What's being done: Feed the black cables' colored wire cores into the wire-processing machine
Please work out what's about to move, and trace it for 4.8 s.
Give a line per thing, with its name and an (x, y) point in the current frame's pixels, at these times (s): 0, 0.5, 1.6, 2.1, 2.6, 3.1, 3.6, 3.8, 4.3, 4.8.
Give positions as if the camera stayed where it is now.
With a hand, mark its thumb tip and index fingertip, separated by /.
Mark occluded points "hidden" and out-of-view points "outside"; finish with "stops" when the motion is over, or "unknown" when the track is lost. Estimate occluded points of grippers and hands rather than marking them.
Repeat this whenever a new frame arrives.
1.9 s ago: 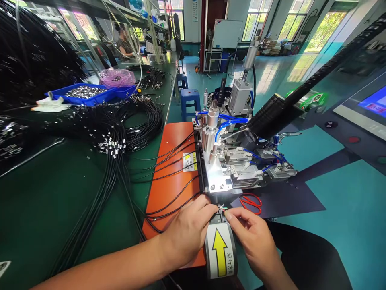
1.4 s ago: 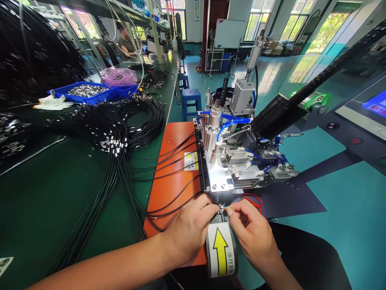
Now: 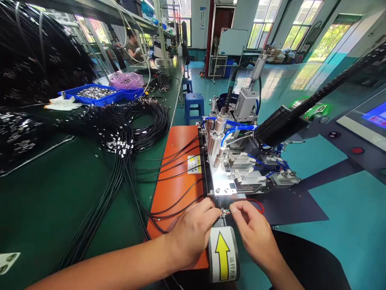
black cable with colored wire cores: (158, 228) (159, 224) (162, 221) (168, 220) stops
black cable with colored wire cores: hidden hidden hidden (140, 264) (159, 236) stops
left hand: (215, 219)/(224, 220) (210, 221)/(222, 220) (199, 229)/(212, 219) (215, 267)/(213, 263) (217, 264)/(217, 263) (218, 221)/(216, 229) (219, 219)/(217, 233) (219, 220)/(217, 232) (221, 222)/(221, 227) (221, 224)/(220, 231)
right hand: (233, 207)/(231, 214) (229, 207)/(228, 219) (236, 210)/(232, 223) unknown

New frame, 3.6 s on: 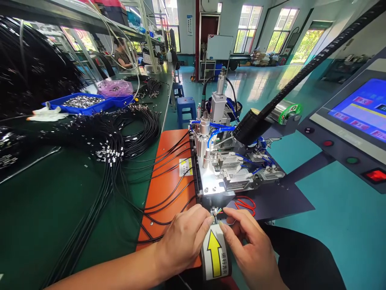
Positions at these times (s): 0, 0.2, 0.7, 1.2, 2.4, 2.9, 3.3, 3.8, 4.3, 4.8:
left hand: (209, 218)/(208, 232) (210, 219)/(208, 231) (211, 221)/(213, 226) (211, 222)/(211, 230) (212, 223)/(212, 229) (211, 222)/(211, 229) (212, 223)/(212, 229) (211, 222)/(211, 230) (212, 226)/(213, 231) (213, 227)/(214, 231)
right hand: (226, 225)/(222, 214) (225, 225)/(221, 216) (224, 222)/(220, 228) (224, 223)/(225, 223) (222, 223)/(224, 223) (219, 220)/(220, 224) (219, 219)/(220, 225) (217, 216)/(217, 222) (222, 223)/(223, 213) (225, 217)/(225, 224)

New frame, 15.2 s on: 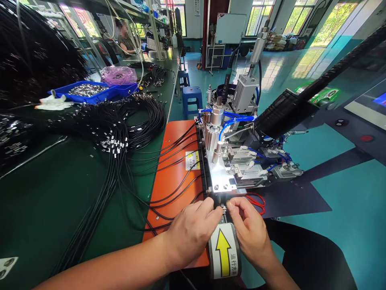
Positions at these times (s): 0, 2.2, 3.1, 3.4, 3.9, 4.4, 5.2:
black cable with colored wire cores: (157, 228) (163, 216) stops
left hand: (214, 216)/(221, 214) (223, 256)/(225, 259) (219, 222)/(220, 230) stops
right hand: (230, 204)/(228, 211) (222, 255)/(222, 266) (238, 231)/(232, 213) (238, 232)/(232, 219) (232, 225)/(227, 226) (233, 224)/(233, 222) (240, 225)/(238, 218)

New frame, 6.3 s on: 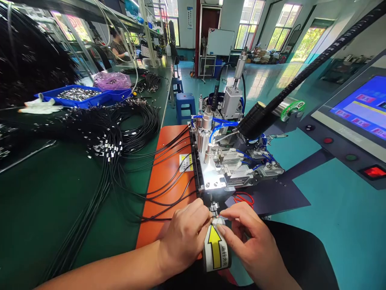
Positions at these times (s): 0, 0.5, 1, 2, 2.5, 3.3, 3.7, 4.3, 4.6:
right hand: (222, 227)/(220, 222) (229, 222)/(228, 217) (230, 223)/(227, 219) (229, 221)/(227, 216) (223, 218)/(220, 222) stops

